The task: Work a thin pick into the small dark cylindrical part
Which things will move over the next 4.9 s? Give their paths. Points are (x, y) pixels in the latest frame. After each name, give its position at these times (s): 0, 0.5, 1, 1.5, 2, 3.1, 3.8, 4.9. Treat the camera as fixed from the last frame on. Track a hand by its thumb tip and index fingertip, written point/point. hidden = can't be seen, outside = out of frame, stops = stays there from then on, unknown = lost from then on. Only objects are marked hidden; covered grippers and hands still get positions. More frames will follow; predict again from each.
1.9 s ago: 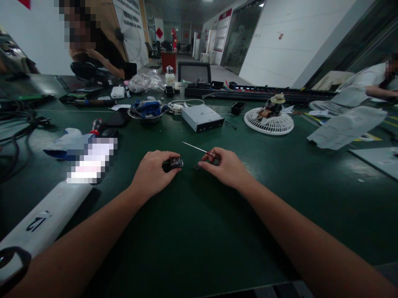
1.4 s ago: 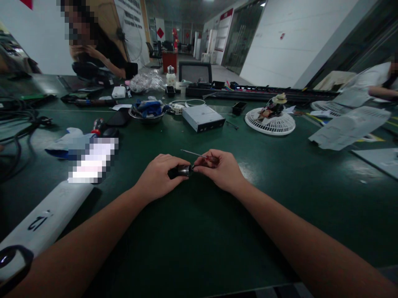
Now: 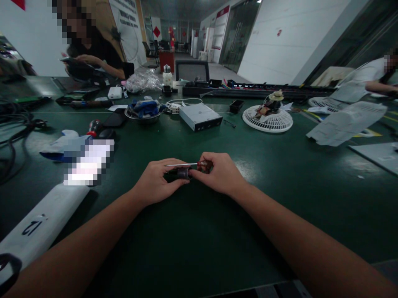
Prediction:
dark cylindrical device with metal rim: (177, 174) (166, 161) (169, 164) (171, 167) (170, 165) (170, 166) (174, 172) (166, 160)
thin screwdriver with amber and red handle: (196, 165) (201, 158) (203, 159) (204, 162) (208, 159) (196, 161) (198, 157) (199, 160)
small round cap: (189, 173) (176, 159) (180, 163) (182, 166) (181, 165) (188, 175) (186, 171) (175, 158)
left hand: (188, 180)/(192, 168) (175, 165)/(174, 153) (178, 169)/(180, 158) (179, 172)/(183, 162) (177, 170)/(180, 160) (176, 167)/(181, 161) (183, 175)/(188, 168) (174, 164)/(174, 152)
right hand: (191, 172)/(201, 171) (203, 160)/(196, 158) (203, 161)/(198, 161) (201, 164)/(198, 167) (208, 158)/(213, 168) (191, 175)/(202, 173) (188, 174)/(190, 169) (203, 163)/(193, 157)

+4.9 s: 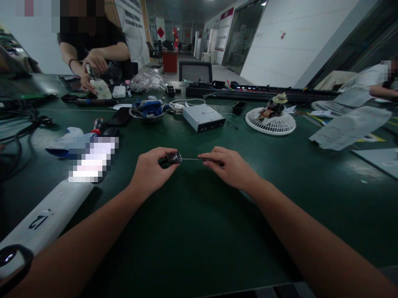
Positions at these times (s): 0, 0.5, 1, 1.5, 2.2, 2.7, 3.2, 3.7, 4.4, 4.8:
dark cylindrical device with metal rim: (169, 159) (174, 163) (175, 165) (174, 164) (174, 164) (175, 166) (171, 157) (180, 167) (178, 172) (181, 171)
thin screwdriver with amber and red handle: (203, 160) (207, 157) (207, 163) (208, 161) (210, 160) (208, 163) (202, 160) (211, 149) (205, 152) (206, 148)
small round cap: (178, 157) (184, 161) (185, 164) (185, 164) (186, 163) (200, 174) (197, 179) (196, 163) (190, 169) (192, 169)
left hand: (177, 164)/(178, 152) (180, 168)/(183, 158) (181, 169)/(185, 159) (181, 168)/(184, 160) (179, 167)/(184, 159) (180, 169)/(186, 160) (177, 161)/(178, 150) (185, 172)/(190, 160) (184, 176)/(191, 167) (186, 175)/(192, 164)
right hand: (206, 163)/(196, 157) (207, 158)/(201, 158) (205, 161)/(200, 164) (206, 159)/(206, 165) (209, 157)/(212, 167) (205, 160)/(211, 171) (195, 180)/(201, 171) (198, 166)/(204, 163) (188, 169)/(200, 166) (193, 165)/(201, 160)

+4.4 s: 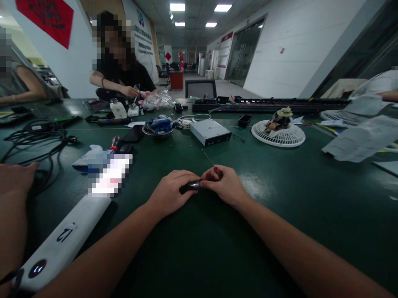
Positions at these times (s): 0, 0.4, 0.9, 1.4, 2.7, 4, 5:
dark cylindrical device with metal rim: (188, 186) (191, 186) (180, 175) (181, 175) (184, 181) (181, 176) (183, 175)
thin screwdriver with amber and red handle: (214, 166) (215, 163) hidden hidden (217, 176) (222, 171) (237, 155)
small round cap: (200, 184) (202, 184) (190, 172) (190, 173) (194, 179) (213, 179) (220, 166)
left hand: (194, 190)/(201, 181) (197, 190)/(202, 178) (187, 177)/(185, 161) (186, 179)/(187, 165) (189, 183)/(195, 173) (187, 179)/(189, 168) (188, 177)/(190, 165)

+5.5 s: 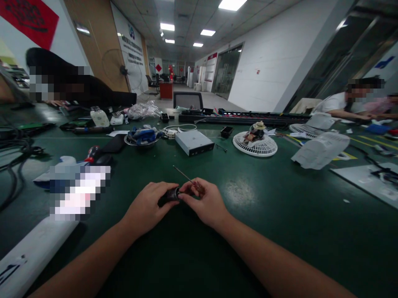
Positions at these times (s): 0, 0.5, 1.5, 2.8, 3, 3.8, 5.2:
dark cylindrical device with metal rim: (168, 196) (170, 201) (173, 204) (162, 191) stops
small round cap: (178, 193) (182, 200) (183, 202) (171, 189) (173, 190) (172, 189) hidden
left hand: (175, 200)/(178, 187) (175, 205)/(183, 195) (180, 209)/(187, 196) (168, 196)/(170, 184) stops
right hand: (180, 196)/(183, 193) (182, 199)/(187, 195) (181, 201)/(195, 198) (195, 185)/(192, 188) (196, 186)/(193, 188) (195, 184)/(193, 189) (190, 194)/(195, 195)

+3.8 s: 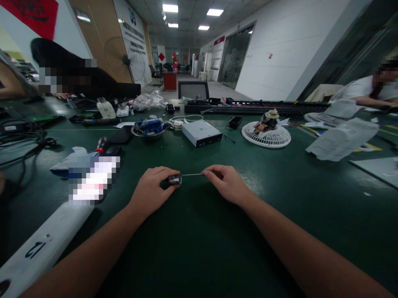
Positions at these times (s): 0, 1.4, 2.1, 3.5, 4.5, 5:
dark cylindrical device with metal rim: (170, 180) (170, 181) (175, 186) (182, 190) (170, 179) (172, 183)
thin screwdriver with amber and red handle: (203, 174) (202, 175) (213, 162) (202, 173) (202, 175) (202, 182)
small round cap: (180, 179) hidden (197, 175) (192, 188) (179, 177) (182, 181)
left hand: (176, 184)/(180, 174) (176, 185)/(178, 175) (180, 189)/(184, 180) (187, 194)/(193, 182) (176, 183)/(178, 175) (177, 185)/(181, 177)
right hand: (203, 174)/(201, 179) (199, 183)/(204, 185) (197, 174)/(206, 176) (191, 185)/(200, 187) (203, 178)/(197, 175) (201, 182)/(195, 183)

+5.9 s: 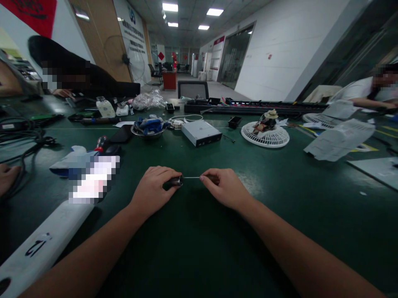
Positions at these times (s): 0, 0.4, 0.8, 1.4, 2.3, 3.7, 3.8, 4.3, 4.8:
dark cylindrical device with metal rim: (173, 182) (173, 182) (168, 177) (170, 176) (180, 190) (166, 176) (169, 179) (173, 181) (172, 182)
thin screwdriver with amber and red handle: (203, 178) (203, 182) (205, 170) (200, 170) (204, 173) (199, 176) (200, 178) (202, 179) (201, 184)
small round cap: (183, 180) (186, 189) (188, 195) (195, 188) (190, 188) (174, 176) (177, 179) (182, 181) (194, 185)
left hand: (176, 184)/(182, 177) (176, 184)/(182, 177) (174, 180)/(176, 170) (176, 179)/(178, 168) (186, 195)/(191, 183) (172, 181)/(174, 172) (174, 183)/(176, 175) (178, 186)/(182, 178) (176, 185)/(182, 178)
right hand: (201, 180)/(199, 183) (201, 180)/(201, 188) (198, 180)/(205, 183) (195, 188)/(197, 185) (191, 187)/(204, 186) (202, 180)/(195, 176) (201, 180)/(195, 176) (202, 182)/(197, 180) (200, 185)/(197, 188)

